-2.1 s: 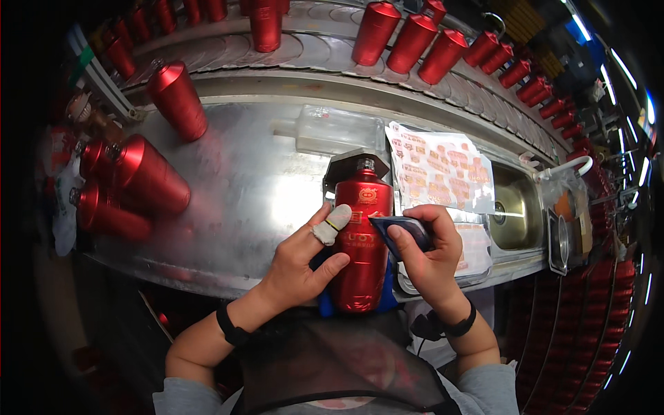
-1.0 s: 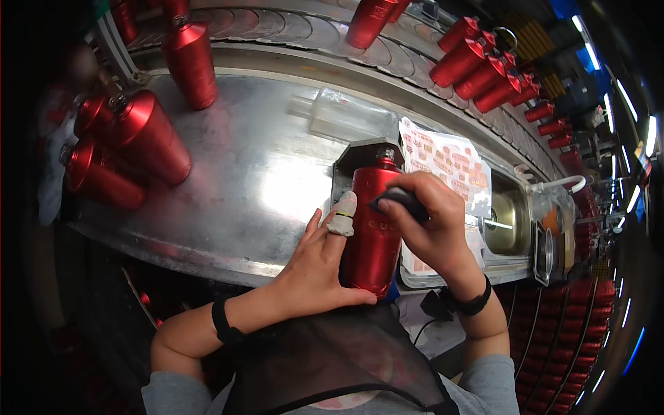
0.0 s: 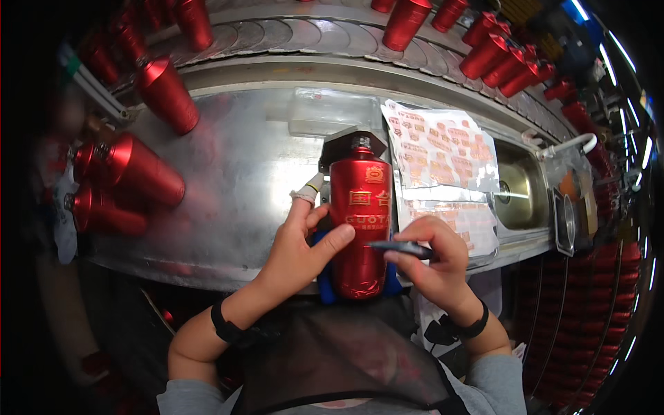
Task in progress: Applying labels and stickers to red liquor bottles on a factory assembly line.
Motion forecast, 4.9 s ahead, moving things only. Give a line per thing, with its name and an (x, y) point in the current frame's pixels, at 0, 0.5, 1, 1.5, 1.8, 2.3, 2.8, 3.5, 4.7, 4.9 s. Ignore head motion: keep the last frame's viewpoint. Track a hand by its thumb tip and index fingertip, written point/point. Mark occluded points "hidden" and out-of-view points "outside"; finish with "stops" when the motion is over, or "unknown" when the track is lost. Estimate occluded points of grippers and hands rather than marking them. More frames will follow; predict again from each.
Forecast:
dark blue scraper: (400, 248) (399, 234) (408, 225) (394, 256) (393, 257) stops
left hand: (350, 230)/(326, 181) (353, 215)/(325, 171) (345, 265)/(337, 209) (373, 264)/(365, 229) (342, 260)/(335, 219) (386, 243)/(378, 205) (340, 236)/(336, 199) (363, 202)/(358, 177) (371, 211)/(372, 184) (375, 240)/(367, 220)
right hand: (390, 254)/(398, 240) (398, 226)/(409, 221) (411, 215)/(413, 199) (384, 220)/(391, 213) (377, 219)/(388, 210) (382, 224)/(388, 211) stops

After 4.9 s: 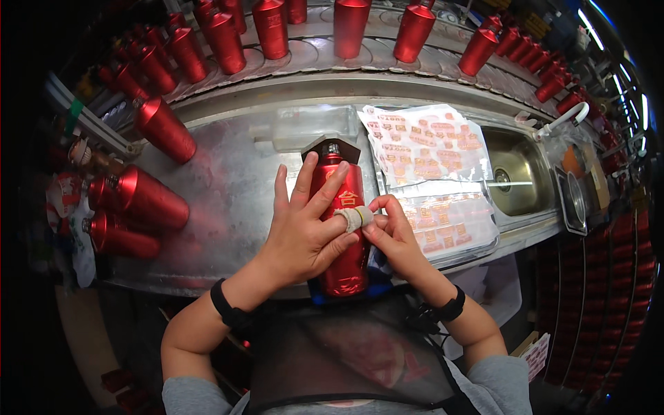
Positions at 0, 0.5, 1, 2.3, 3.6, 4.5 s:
dark blue scraper: (378, 259) (381, 255) (385, 256) hidden (487, 234) hidden
small gold square decal: hidden hidden hidden hidden (481, 204) (336, 244)
left hand: (354, 237)/(349, 220) (315, 246)/(317, 222) (322, 278)/(340, 208) (352, 303)/(354, 235) (303, 242)/(302, 199) (335, 268)/(317, 208)
right hand: (365, 224)/(370, 211) (363, 216)/(371, 207) (351, 252)/(361, 235) (342, 269)/(346, 258) (487, 208)/(499, 199) (359, 259)/(354, 254)

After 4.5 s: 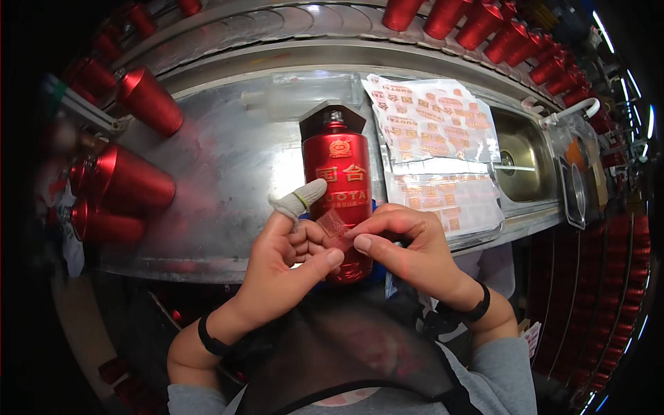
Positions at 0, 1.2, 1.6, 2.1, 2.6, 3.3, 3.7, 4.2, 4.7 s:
dark blue scraper: hidden (390, 296) (392, 296) (395, 282) (386, 282) (381, 272) (380, 272) (378, 277) (383, 276)
small gold square decal: (335, 227) (342, 242) (343, 242) (343, 237) stops
left hand: (335, 256)/(314, 186) (341, 228)/(304, 169) (344, 225)/(305, 169) (333, 240)/(297, 182) (342, 258)/(300, 186) (345, 242)/(305, 177) unknown
right hand: (361, 245)/(355, 239) (362, 261)/(368, 261) (363, 261)/(369, 262) (368, 246)/(378, 244) (350, 254)/(376, 238) (348, 236)/(378, 227) (348, 239)/(378, 227) (346, 247)/(377, 225) (350, 251)/(376, 225)

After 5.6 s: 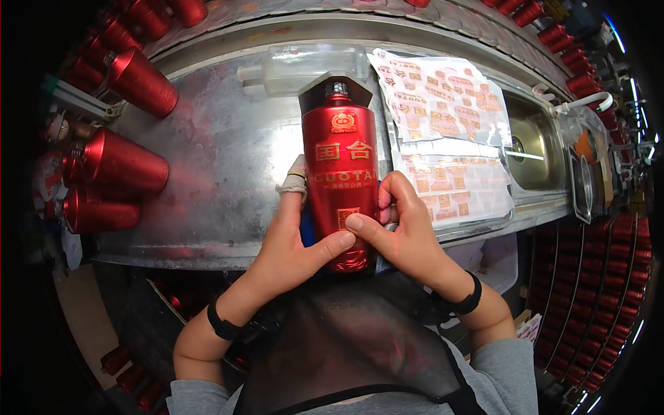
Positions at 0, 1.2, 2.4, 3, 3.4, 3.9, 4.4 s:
dark blue scraper: (384, 261) (404, 260) (415, 210) (377, 240) (383, 236) (389, 231) (395, 227)
left hand: (355, 234)/(309, 155) (340, 239)/(307, 160) (350, 252)/(353, 210) (327, 272)/(329, 236) (271, 259)/(272, 206) (285, 269)/(289, 218) (328, 289)/(326, 229)
right hand: (348, 220)/(386, 206) (369, 230)/(384, 210) (406, 202)/(419, 191) (393, 265)/(384, 257) (314, 293)/(320, 286) (326, 299)/(333, 291) (385, 232)/(393, 220)

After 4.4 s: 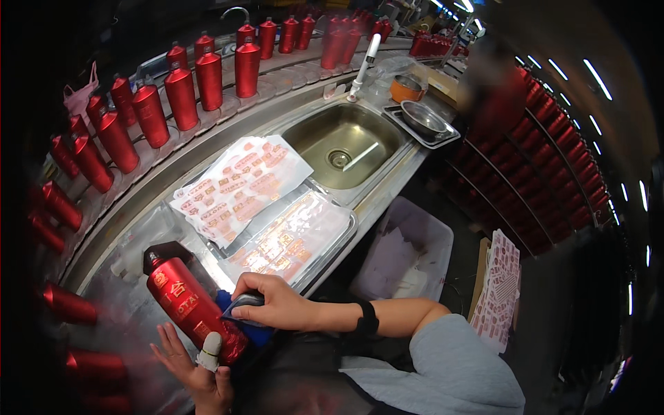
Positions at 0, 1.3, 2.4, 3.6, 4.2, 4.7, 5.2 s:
dark blue scraper: (243, 306) (220, 340) hidden hidden hidden hidden hidden
small gold square decal: (211, 323) (211, 323) (225, 315) hidden hidden hidden hidden
left hand: (225, 368)/(206, 335) (227, 375)/(217, 354) (155, 249)/(171, 254) unknown
right hand: (237, 314)/(239, 302) (242, 348)/(227, 350) (259, 344)/(219, 294) (181, 370)/(161, 358) (184, 358)/(166, 349) (178, 374)/(160, 374) (214, 376)/(195, 370)

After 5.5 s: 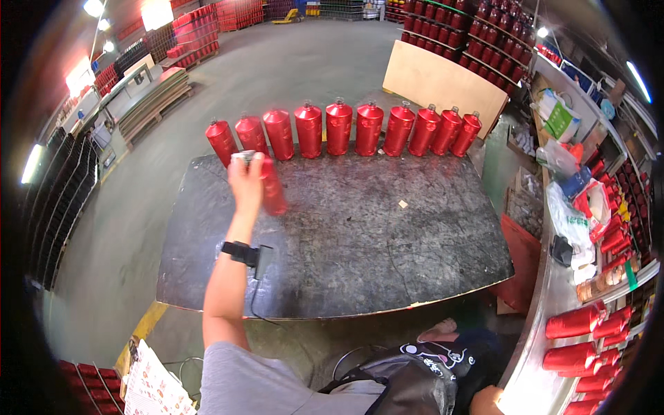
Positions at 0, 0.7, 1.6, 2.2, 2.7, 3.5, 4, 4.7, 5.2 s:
red bottle with gold lettering: (268, 185) (184, 153) (195, 157) (208, 146) hidden hidden hidden hidden hidden
plain red bottle: (591, 363) (591, 363) (591, 363) (591, 363) (591, 363) (585, 353) (584, 356) outside outside
left hand: (259, 154)/(255, 157) (171, 135)/(168, 142) (188, 145)/(173, 156) (400, 182)/(394, 144) (545, 341)/(555, 327) (584, 371)/(603, 342) (588, 361)/(595, 346) outside outside
right hand: (479, 400)/(486, 397) (495, 389)/(499, 384) (466, 395)/(471, 391) (469, 395)/(475, 397) outside outside outside outside outside

